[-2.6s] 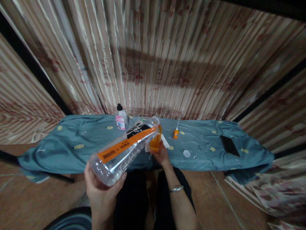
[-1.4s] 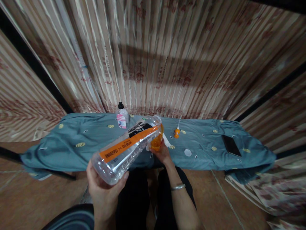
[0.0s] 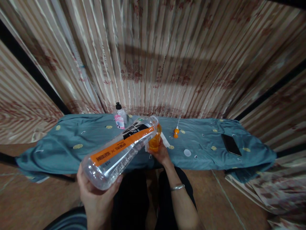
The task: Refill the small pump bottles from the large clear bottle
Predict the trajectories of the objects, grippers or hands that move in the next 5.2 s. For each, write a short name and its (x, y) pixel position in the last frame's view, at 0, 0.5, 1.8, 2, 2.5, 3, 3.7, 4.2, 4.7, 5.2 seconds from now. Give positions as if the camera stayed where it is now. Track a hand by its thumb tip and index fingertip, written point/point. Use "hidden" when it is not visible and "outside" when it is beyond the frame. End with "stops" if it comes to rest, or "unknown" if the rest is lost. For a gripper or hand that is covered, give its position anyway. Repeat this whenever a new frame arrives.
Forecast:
left hand: (122, 171)/(88, 156) (122, 171)/(91, 160) (123, 170)/(90, 159) (123, 171)/(90, 159) (125, 173)/(93, 159) (125, 172)/(90, 157) (125, 170)/(93, 155) stops

